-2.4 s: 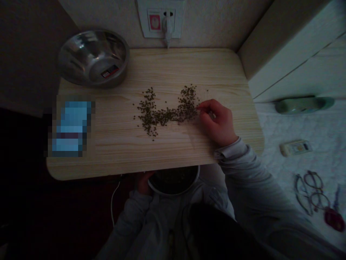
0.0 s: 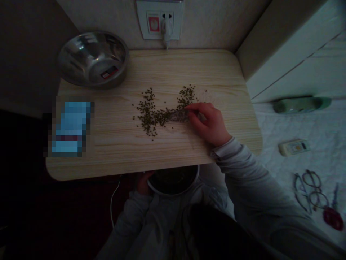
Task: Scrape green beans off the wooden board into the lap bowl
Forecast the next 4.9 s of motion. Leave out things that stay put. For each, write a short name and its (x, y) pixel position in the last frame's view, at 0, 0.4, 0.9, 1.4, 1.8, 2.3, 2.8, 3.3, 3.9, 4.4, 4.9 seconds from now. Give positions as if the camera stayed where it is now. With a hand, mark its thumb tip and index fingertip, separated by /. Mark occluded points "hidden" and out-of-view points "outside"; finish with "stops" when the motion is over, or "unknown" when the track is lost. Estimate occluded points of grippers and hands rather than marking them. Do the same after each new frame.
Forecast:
clear plastic protractor: (178, 115) (177, 115) (172, 118) (168, 119) (169, 120) (170, 121) (172, 130) (182, 137) (195, 137) (191, 141) (190, 143)
right hand: (191, 116)/(185, 110) (190, 118)/(184, 113) (187, 120)/(180, 114) (183, 122)/(175, 116) (184, 123)/(175, 118) (184, 124)/(176, 119) (189, 129)/(179, 126) (199, 135)/(189, 134) (212, 137)/(205, 127) (205, 144)/(198, 135) (205, 146)/(197, 137)

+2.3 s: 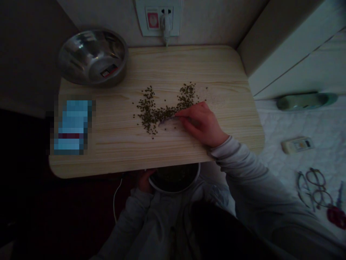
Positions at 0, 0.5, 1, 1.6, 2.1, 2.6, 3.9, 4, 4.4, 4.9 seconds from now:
clear plastic protractor: (170, 119) (172, 128) (182, 135) (195, 135) (191, 139) (190, 141) (204, 135) (204, 133) (197, 136) (199, 135)
right hand: (184, 121)/(176, 117) (189, 127)/(179, 124) (199, 133)/(189, 132) (212, 134)/(205, 125) (205, 142)/(198, 133) (205, 144)/(197, 135) (220, 139)/(217, 127) (219, 138)/(217, 127) (210, 139)/(207, 129) (213, 139)/(210, 130)

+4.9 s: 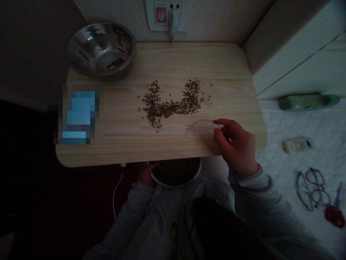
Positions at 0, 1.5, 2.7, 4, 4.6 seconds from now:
clear plastic protractor: (203, 129) (196, 128) (183, 135) (173, 139) (200, 124)
right hand: (217, 133)/(214, 124) (210, 132)/(206, 123) (196, 140)/(191, 129) (184, 146)/(182, 136) (209, 132)/(210, 123)

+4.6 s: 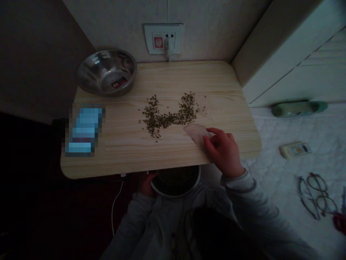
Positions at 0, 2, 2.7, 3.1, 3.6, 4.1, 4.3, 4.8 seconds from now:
clear plastic protractor: (196, 134) (210, 110) (193, 122) (206, 124) (211, 135) (200, 150) (205, 136) (199, 137)
white-rimmed bowl of beans: (176, 181) (175, 181) (175, 180) (176, 181) (187, 183) (186, 183) stops
left hand: (157, 171)/(156, 170) (157, 170)/(157, 166) (157, 170)/(157, 166) (159, 172)/(156, 168) (169, 172)/(169, 169) (168, 173)/(168, 173) (167, 173)/(167, 172) (165, 173)/(165, 172)
right hand: (205, 140)/(206, 132) (221, 109)/(219, 108) (205, 122)/(204, 122) (219, 127)/(218, 126) (225, 139)/(224, 136) (214, 154)/(212, 151) (220, 140)/(218, 138) (213, 141)/(211, 139)

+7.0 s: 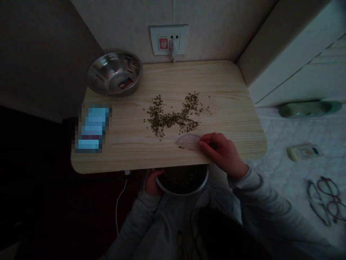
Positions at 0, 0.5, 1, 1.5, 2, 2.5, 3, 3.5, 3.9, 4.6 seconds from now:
clear plastic protractor: (189, 142) (181, 160) (178, 143) (173, 134) (170, 135) (170, 138) (169, 143) (170, 142) (169, 144) (166, 145)
white-rimmed bowl of beans: (182, 180) (180, 179) (179, 180) (174, 178) stops
left hand: (163, 170)/(163, 170) (161, 171)/(161, 171) (163, 174)/(160, 171) (157, 173)/(155, 171) (155, 171)/(153, 170) (154, 170)/(153, 169) (152, 168)/(152, 165) (154, 171)/(152, 170) (154, 169)/(153, 168) (154, 168)/(153, 167)
right hand: (201, 145)/(201, 143) (193, 160)/(192, 157) (192, 145)/(189, 140) (185, 135)/(182, 130) (183, 137)/(180, 133) (182, 139)/(180, 135) (181, 143)/(179, 139) (183, 142)/(180, 138) (182, 145)/(178, 141) (178, 145)/(175, 141)

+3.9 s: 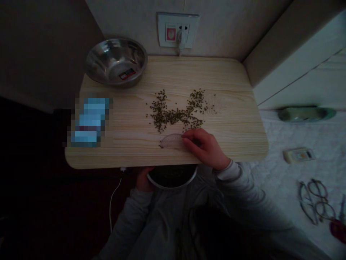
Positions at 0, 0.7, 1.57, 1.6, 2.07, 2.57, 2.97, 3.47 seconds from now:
clear plastic protractor: (172, 142) (170, 142) (165, 152) (166, 155) (172, 136) (172, 143) (169, 159) (163, 144)
right hand: (186, 143)/(182, 139) (183, 143)/(179, 139) (177, 150)/(173, 146) (177, 152)/(173, 148) (187, 138)/(182, 134) (185, 141)/(181, 138) (180, 154)/(177, 152) (173, 149)/(173, 147)

